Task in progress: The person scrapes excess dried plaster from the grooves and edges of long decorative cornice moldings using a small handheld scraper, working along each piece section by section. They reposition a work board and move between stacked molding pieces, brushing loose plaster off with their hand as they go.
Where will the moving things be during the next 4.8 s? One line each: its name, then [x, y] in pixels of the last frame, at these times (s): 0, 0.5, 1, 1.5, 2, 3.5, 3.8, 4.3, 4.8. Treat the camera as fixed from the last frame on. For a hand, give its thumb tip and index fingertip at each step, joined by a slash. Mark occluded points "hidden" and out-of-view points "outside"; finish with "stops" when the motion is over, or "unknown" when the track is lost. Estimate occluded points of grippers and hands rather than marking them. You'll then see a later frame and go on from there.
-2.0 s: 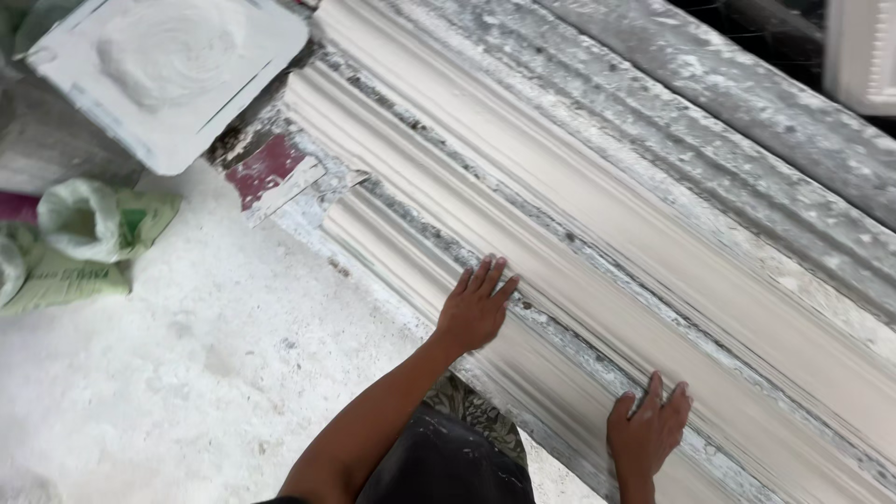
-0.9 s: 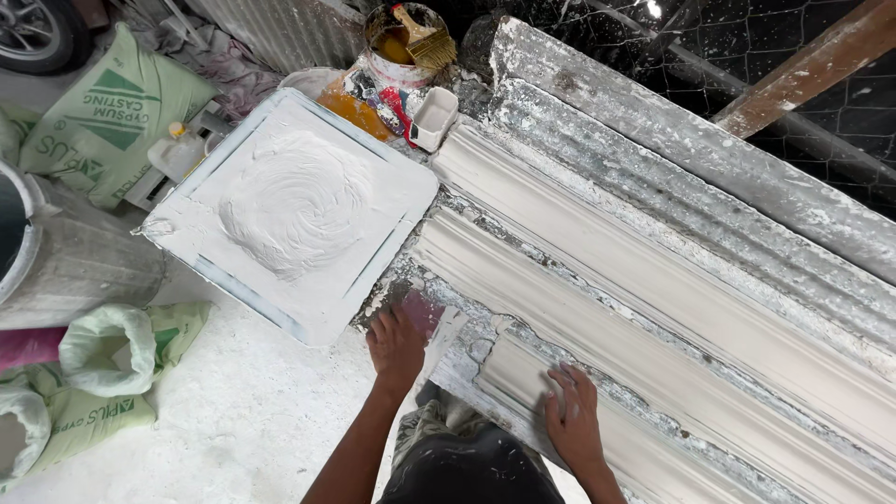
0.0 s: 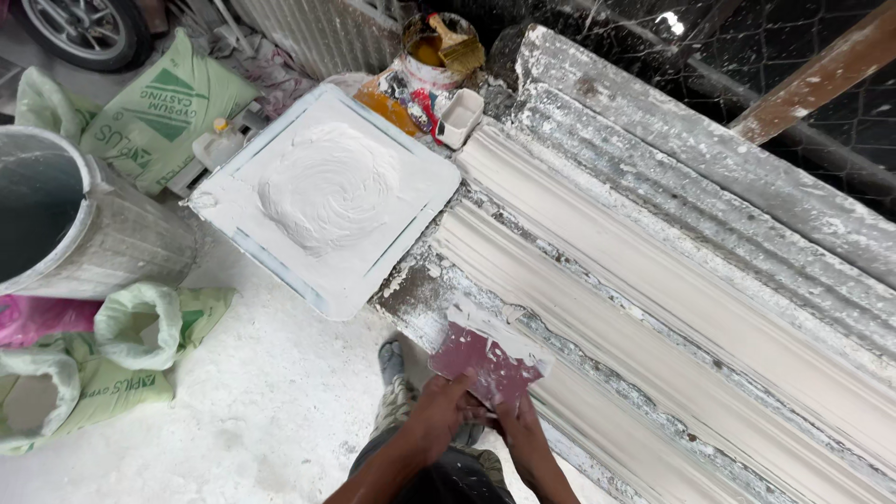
maroon flat scraper card: [489, 361] [503, 313] [440, 385] [446, 362] [444, 336] [440, 325] [434, 331] [427, 330] [424, 332]
small metal putty knife: hidden hidden hidden [425, 179] [421, 349] [451, 336] [459, 347] [453, 354] [444, 360]
left hand: [469, 371]/[482, 376] [426, 275]/[425, 257] [452, 131]/[447, 142] [416, 209]/[418, 164] [394, 391]/[410, 353] [431, 384]/[437, 356] [420, 381]/[418, 372] [400, 370]/[427, 353] [418, 369]/[432, 356]
right hand: [504, 396]/[493, 378] [516, 340]/[513, 335] [454, 416]/[459, 408] [464, 390]/[455, 387] [456, 361]/[443, 360] [456, 353]/[448, 350] [450, 360]/[448, 361] [429, 361]/[432, 360] [424, 358]/[425, 365]

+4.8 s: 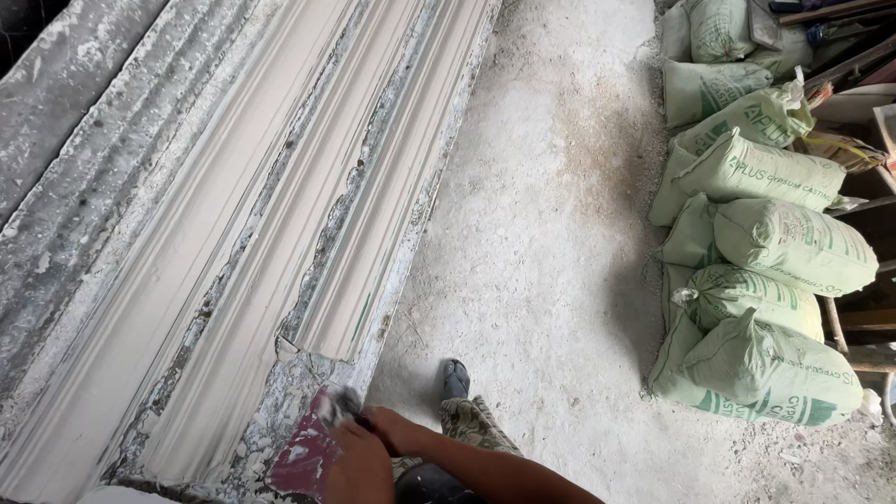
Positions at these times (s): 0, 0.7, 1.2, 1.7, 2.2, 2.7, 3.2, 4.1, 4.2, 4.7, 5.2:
maroon flat scraper card: [308, 454] [313, 446] [381, 417] [506, 280] [606, 189] [648, 76] [623, 4] [585, 6] [580, 13] [527, 47] [494, 211]
small metal putty knife: [340, 409] [340, 419] [345, 410] [467, 336] [559, 194] [597, 71] [594, 8] outside outside [498, 115] [470, 241]
left hand: [357, 435]/[339, 424] [351, 437]/[336, 441] [356, 472]/[334, 428] [466, 304]/[473, 327] [582, 190]/[575, 208] [587, 96]/[585, 75] [583, 36]/[587, 9] outside outside [517, 114]/[510, 125] [497, 230]/[486, 236]
right hand: [340, 437]/[350, 429] [352, 431]/[355, 431] [399, 419]/[389, 414] [518, 322]/[521, 310] [620, 209]/[608, 203] [643, 82]/[638, 87] [623, 16]/[617, 21] [596, 9]/[589, 13] [593, 16]/[590, 25] [545, 37]/[541, 42] [508, 200]/[495, 201]

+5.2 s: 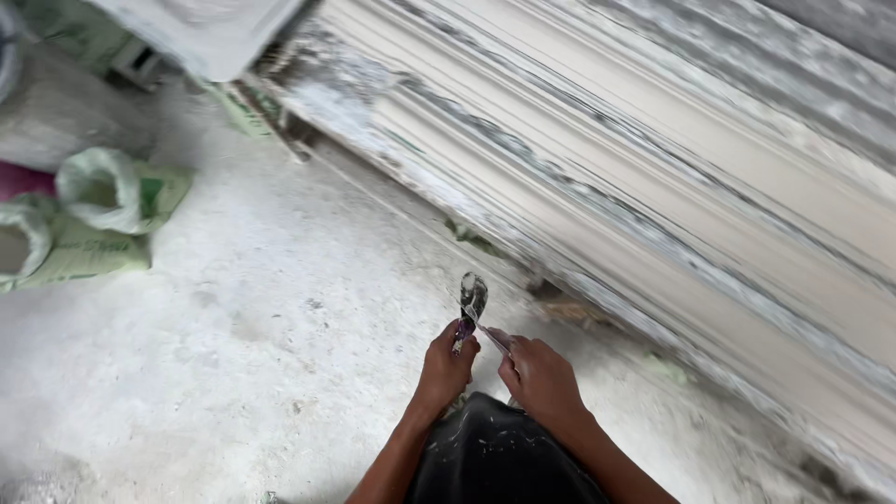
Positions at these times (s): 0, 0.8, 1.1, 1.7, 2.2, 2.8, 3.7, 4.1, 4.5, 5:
maroon flat scraper card: [496, 342] [347, 163] [428, 117] [420, 130] [378, 124] [350, 131] outside outside outside outside
small metal putty knife: [469, 307] [319, 185] [326, 141] [320, 164] [287, 225] [332, 48] [214, 24] outside outside outside
left hand: [473, 340]/[473, 331] [319, 203]/[315, 202] [318, 138]/[320, 162] [298, 188]/[299, 144] [275, 241]/[279, 211] [295, 79]/[310, 49] [211, 28]/[205, 28] [183, 3]/outside outside/[177, 7] outside
right hand: [504, 361]/[508, 348] [349, 166]/[352, 162] [420, 110]/[424, 109] [400, 137]/[411, 130] [372, 144]/[359, 113] [351, 132]/[336, 114] outside outside outside [347, 129]/[355, 147]

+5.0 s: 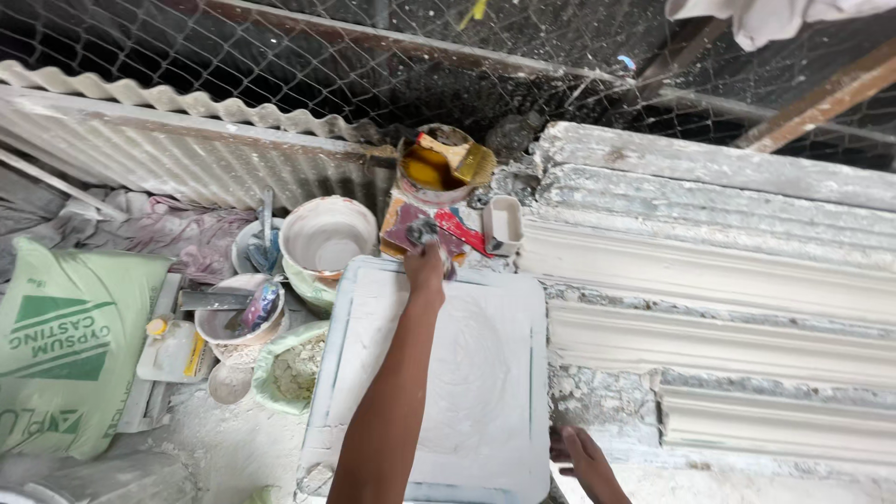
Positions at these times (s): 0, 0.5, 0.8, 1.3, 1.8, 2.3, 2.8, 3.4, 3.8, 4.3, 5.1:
square tray mold filled with plaster: [441, 385] [436, 380] [439, 400] outside outside outside outside [689, 466] [689, 460] [715, 473] hidden
left hand: [434, 228]/[445, 238] [322, 330]/[316, 346] [319, 357]/[317, 365] outside outside outside [651, 484]/[657, 501] [639, 446]/[645, 464] [643, 438]/[650, 456] [671, 459]/[666, 456] outside/[591, 487]
right hand: [565, 425]/[557, 426] [547, 387]/[532, 402] [550, 374]/[536, 398] outside outside outside [757, 503]/outside [731, 463]/[733, 471] [735, 455]/[733, 461] [764, 468]/[751, 463] outside/[603, 499]

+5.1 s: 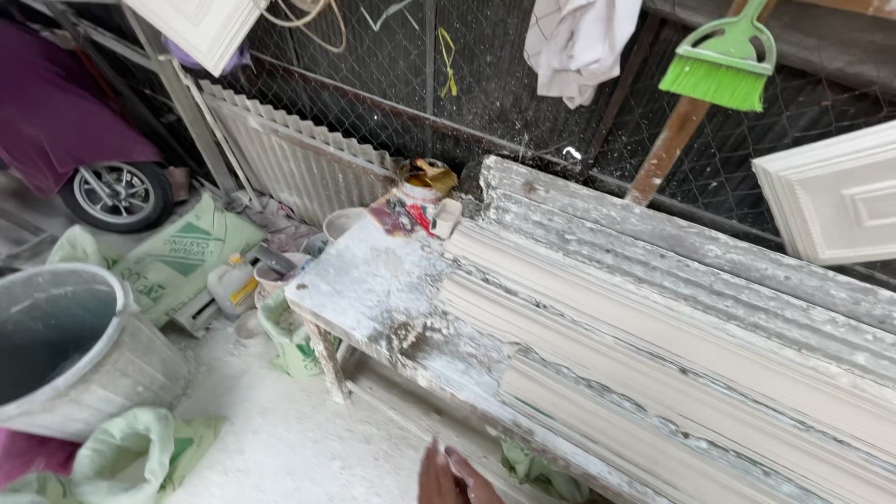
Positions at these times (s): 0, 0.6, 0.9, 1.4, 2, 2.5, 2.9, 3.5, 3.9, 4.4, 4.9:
small metal putty knife: [402, 213] [402, 213] [402, 213] [403, 214] [407, 241] [404, 245] [401, 250] [392, 212] [397, 220] [384, 253] [401, 308]
small white plastic container: [445, 217] [445, 217] [445, 217] [445, 217] [445, 217] [441, 227] [362, 204] [363, 239] [363, 246] [363, 246] hidden
left hand: [440, 423]/[432, 410] [414, 273]/[404, 259] [421, 236]/[410, 224] [423, 228]/[419, 216] [437, 250]/[446, 242] [432, 246]/[437, 244] [350, 208]/[353, 211] [365, 234]/[364, 243] [364, 240]/[367, 238] [348, 279]/[349, 267] [404, 340]/[399, 336]
right hand: [449, 443]/[442, 434] [462, 320]/[456, 328] [464, 305]/[462, 303] [461, 298]/[464, 296] [454, 286]/[455, 286] [458, 312]/[456, 314] [423, 323]/[422, 323] [396, 303]/[400, 287] [406, 298]/[419, 284] [391, 306]/[395, 299] [507, 390]/[510, 387]

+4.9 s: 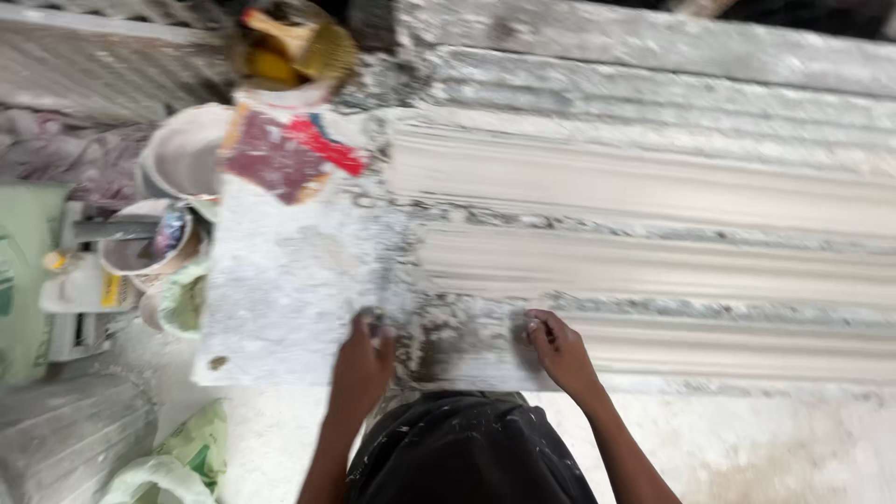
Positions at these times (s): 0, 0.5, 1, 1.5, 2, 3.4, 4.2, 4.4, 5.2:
small metal putty knife: [375, 333] [542, 324] [547, 316] [464, 321] [404, 314] [371, 389] [381, 384] [385, 385] [385, 365]
long plaster cornice molding: [735, 347] [856, 384] [869, 399] [798, 405] [778, 381] [609, 345] [615, 365] stops
left hand: [387, 330]/[371, 316] [522, 338]/[498, 341] [539, 335]/[519, 343] [481, 333]/[458, 324] [421, 336]/[400, 325] [389, 394]/[367, 384] [407, 406]/[393, 379] [408, 403]/[399, 371] [412, 394]/[408, 373]
right hand: [533, 328]/[530, 316] [661, 380]/[661, 373] [706, 368]/[689, 381] [646, 372]/[625, 374] [579, 362]/[568, 390] [508, 297]/[507, 285] [396, 349]/[413, 334] [383, 350]/[390, 342] [440, 315]/[454, 312]

